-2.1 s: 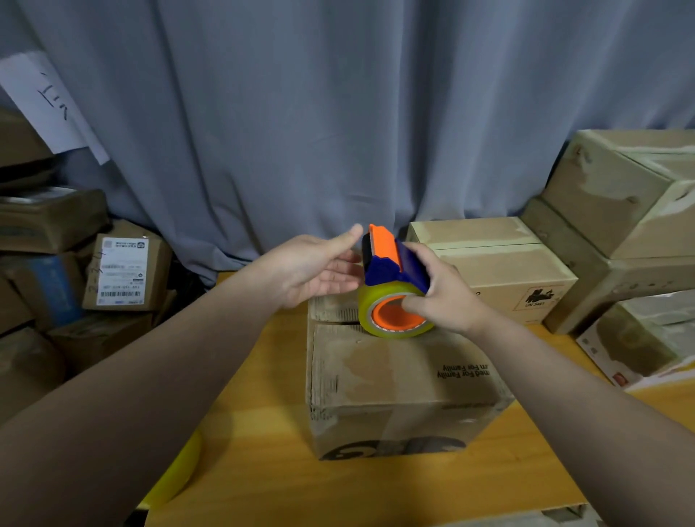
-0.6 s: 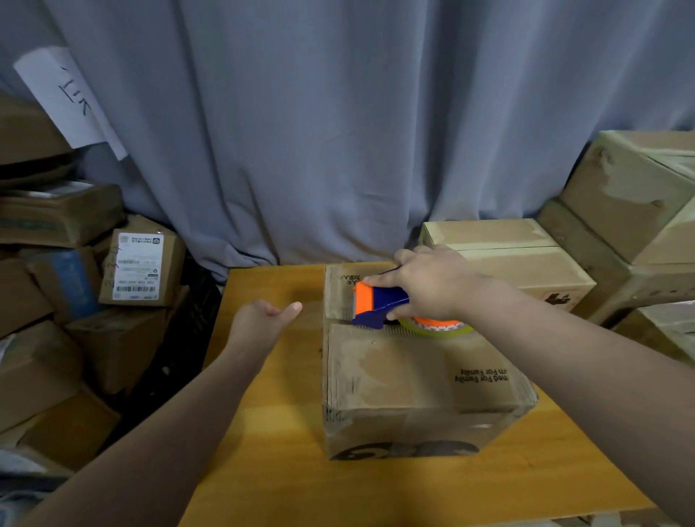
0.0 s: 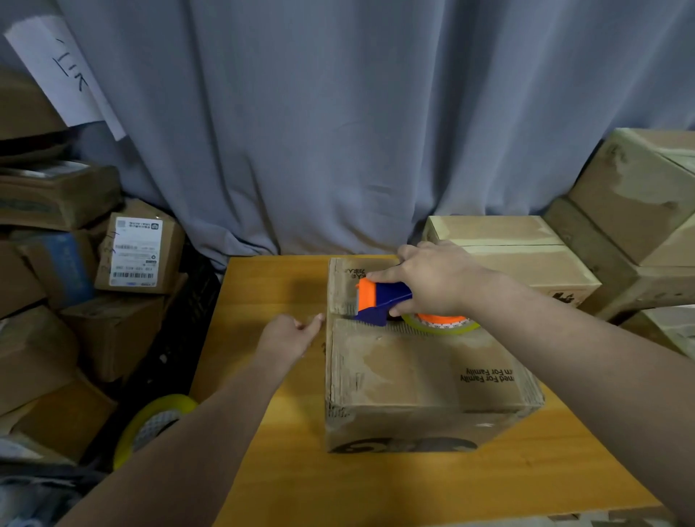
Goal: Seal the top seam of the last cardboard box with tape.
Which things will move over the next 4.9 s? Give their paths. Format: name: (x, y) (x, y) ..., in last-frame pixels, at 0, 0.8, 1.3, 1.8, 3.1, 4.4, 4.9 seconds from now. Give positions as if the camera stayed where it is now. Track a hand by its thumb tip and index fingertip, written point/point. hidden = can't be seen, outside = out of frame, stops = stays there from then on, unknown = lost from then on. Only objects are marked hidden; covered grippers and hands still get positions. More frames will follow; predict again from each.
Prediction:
brown cardboard box with black print: (421, 364) (421, 364) (421, 364) (421, 364) (417, 355) (414, 345) (402, 348)
blue and orange tape dispenser: (418, 303) (425, 300) (426, 294) (426, 299) (518, 309) (505, 298) (507, 298)
left hand: (322, 312)/(310, 345) (372, 346)/(351, 275) (388, 401)/(352, 288) (394, 399)/(356, 291) (457, 356)/(409, 300) (476, 367)/(428, 288) (466, 405)/(429, 299)
right hand: (379, 302)/(357, 260) (389, 305)/(363, 259) (381, 287)/(371, 247) (382, 285)/(361, 261) (478, 311)/(445, 287) (464, 295)/(430, 264) (463, 294)/(431, 273)

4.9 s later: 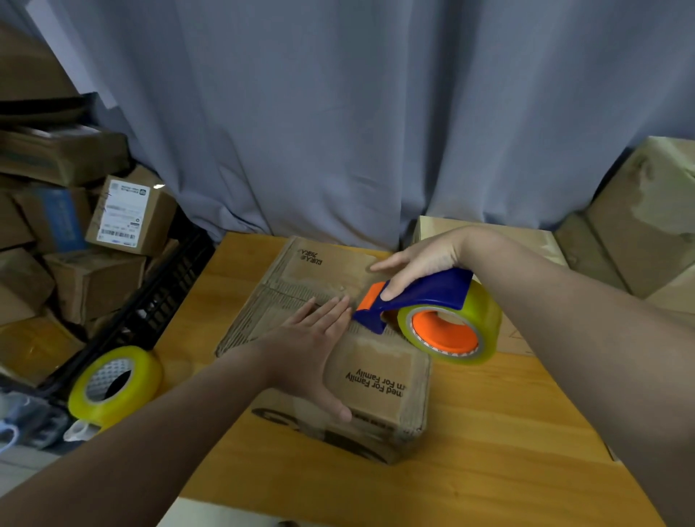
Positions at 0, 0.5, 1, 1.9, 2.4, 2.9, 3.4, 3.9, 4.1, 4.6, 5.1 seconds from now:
brown cardboard box with black print: (331, 346) (332, 346) (334, 345) (267, 296) (258, 285) (261, 281) (269, 286) (274, 286) (307, 286) (316, 287) (312, 288)
blue and orange tape dispenser: (432, 313) (465, 338) (512, 358) (390, 326) (439, 343) (429, 350) (398, 354) (441, 390) (441, 408) (429, 430) (429, 430)
left hand: (352, 415)/(356, 300) (347, 412)/(355, 299) (437, 367)/(426, 315) (337, 313)/(336, 265) (329, 295)/(329, 255) (333, 286)/(324, 252) (336, 286)/(326, 252) (338, 291)/(330, 254) (348, 312)/(351, 270) (354, 320)/(358, 277) (352, 319)/(359, 277)
right hand: (375, 299)/(366, 273) (418, 337)/(391, 289) (462, 344)/(433, 305) (359, 320)/(348, 271) (415, 335)/(399, 286) (403, 334)/(379, 301) (385, 333)/(375, 330) (438, 369)/(453, 356) (443, 386)/(448, 378) (375, 324)/(377, 308) (357, 311)/(358, 322)

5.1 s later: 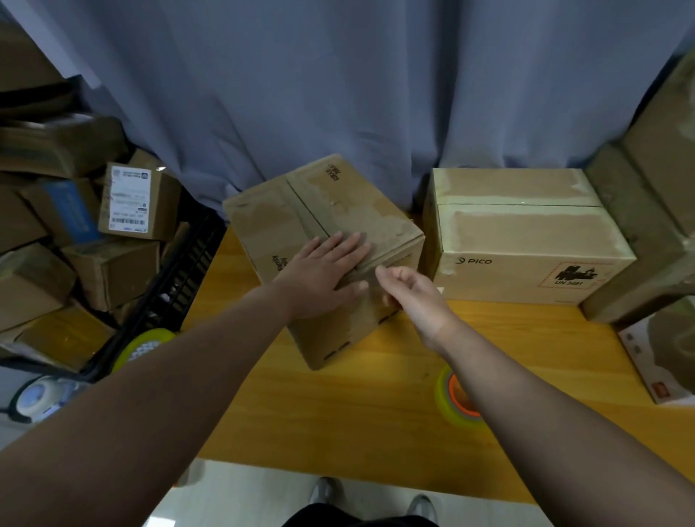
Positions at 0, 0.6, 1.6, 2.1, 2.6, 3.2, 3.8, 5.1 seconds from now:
brown cardboard box with black print: (324, 253) (325, 252) (325, 246) (327, 246) (328, 248) (345, 242) stops
blue and orange tape dispenser: (458, 389) (458, 389) (458, 389) (458, 389) (458, 389) (458, 389) (433, 395) (308, 279)
left hand: (367, 281)/(371, 237) (343, 303)/(368, 236) (331, 293)/(337, 248) (332, 295)/(331, 263) (283, 285)/(285, 268) (287, 261)/(281, 235) (322, 309)/(299, 255) (271, 221)/(270, 238)
right hand: (372, 272)/(374, 284) (369, 301)/(380, 319) (360, 261)/(354, 235) (352, 303)/(354, 253) (334, 280)/(344, 239) (420, 299)/(424, 247) (438, 382)/(445, 362) (312, 289)/(295, 203)

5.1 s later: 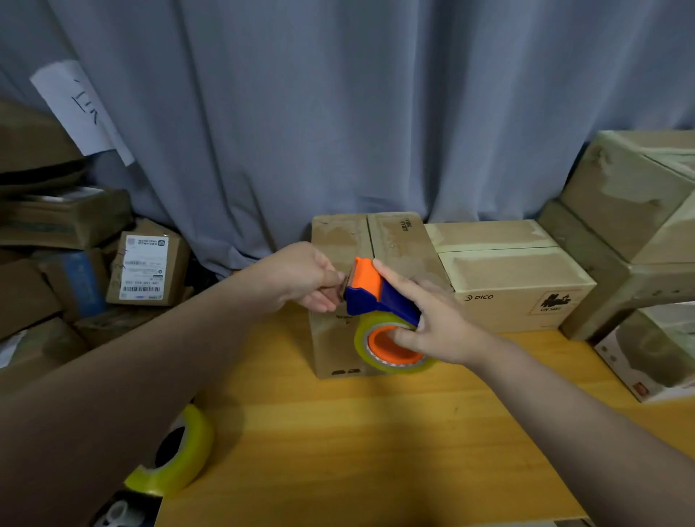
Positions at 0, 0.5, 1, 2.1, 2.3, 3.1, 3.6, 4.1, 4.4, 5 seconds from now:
blue and orange tape dispenser: (389, 318) (421, 299) (415, 292) (400, 295) (401, 291) (400, 296) stops
left hand: (346, 272)/(343, 287) (300, 276)/(297, 291) (289, 289)/(266, 314) (281, 294)/(261, 312) (279, 289)/(258, 309) (307, 315)/(306, 340) (274, 309)/(286, 319) (301, 324)/(295, 317) (318, 328)/(327, 274) (328, 316)/(338, 285)
right hand: (385, 329)/(377, 255) (401, 315)/(381, 249) (392, 298)/(366, 265) (383, 299)/(358, 272) (382, 294)/(356, 265) (383, 303)/(360, 278) stops

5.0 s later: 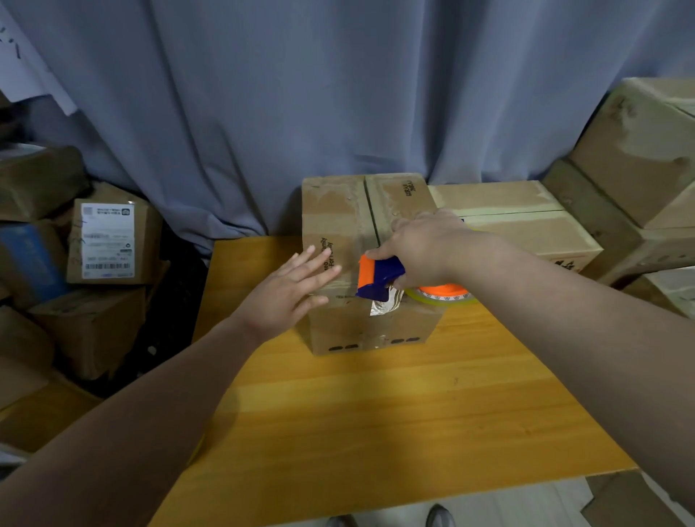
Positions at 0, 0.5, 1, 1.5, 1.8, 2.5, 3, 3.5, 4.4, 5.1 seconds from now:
brown cardboard box with black print: (368, 262) (368, 262) (377, 262) (383, 263) (386, 262) (377, 261) (355, 261) (360, 262) (367, 262) (366, 258)
blue and orange tape dispenser: (418, 277) (425, 277) (480, 254) (510, 267) (514, 273) (507, 272) (498, 273) (535, 288) (581, 289) (552, 319)
left hand: (327, 294)/(337, 259) (347, 308)/(341, 258) (344, 306)/(337, 254) (359, 307)/(347, 253) (430, 307)/(418, 253) (405, 301)/(403, 249) (368, 301)/(363, 253) (398, 316)/(393, 257) (430, 307)/(425, 254) (431, 289)/(409, 256)
right hand: (387, 280)/(360, 249) (387, 291)/(361, 251) (437, 272)/(390, 233) (471, 273)/(432, 251) (470, 275)/(431, 249) (462, 272)/(425, 239) (447, 278)/(411, 232) (477, 288)/(444, 246) (525, 298)/(492, 244) (508, 317)/(476, 285)

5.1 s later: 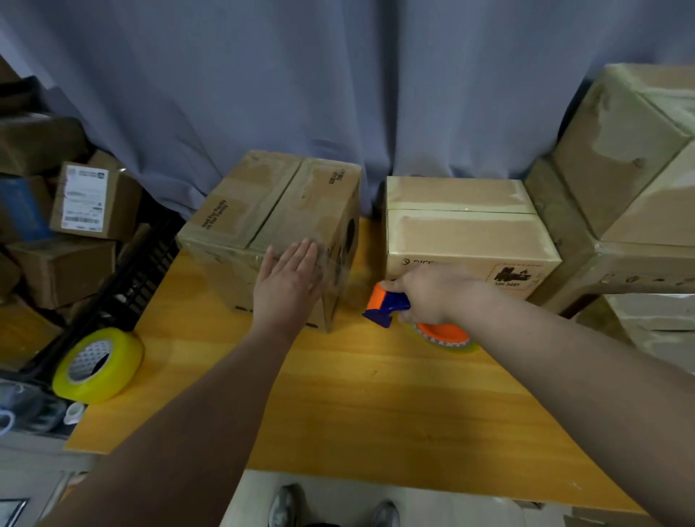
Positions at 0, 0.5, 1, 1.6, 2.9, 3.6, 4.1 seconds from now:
brown cardboard box with black print: (278, 236) (279, 233) (279, 233) (279, 233) (267, 231) stops
blue and orange tape dispenser: (426, 316) (435, 365) (411, 373) (405, 379) stops
left hand: (323, 271)/(310, 237) (326, 274)/(307, 239) (329, 275)/(309, 238) (340, 279)/(312, 232) (287, 278)/(295, 231) (290, 276)/(297, 229) (291, 271)/(299, 227)
right hand: (394, 310)/(377, 275) (415, 344)/(418, 322) (416, 348)/(415, 356) (338, 264)/(331, 290) (355, 280)/(363, 271) (312, 292)/(327, 229) (300, 279)/(311, 237)

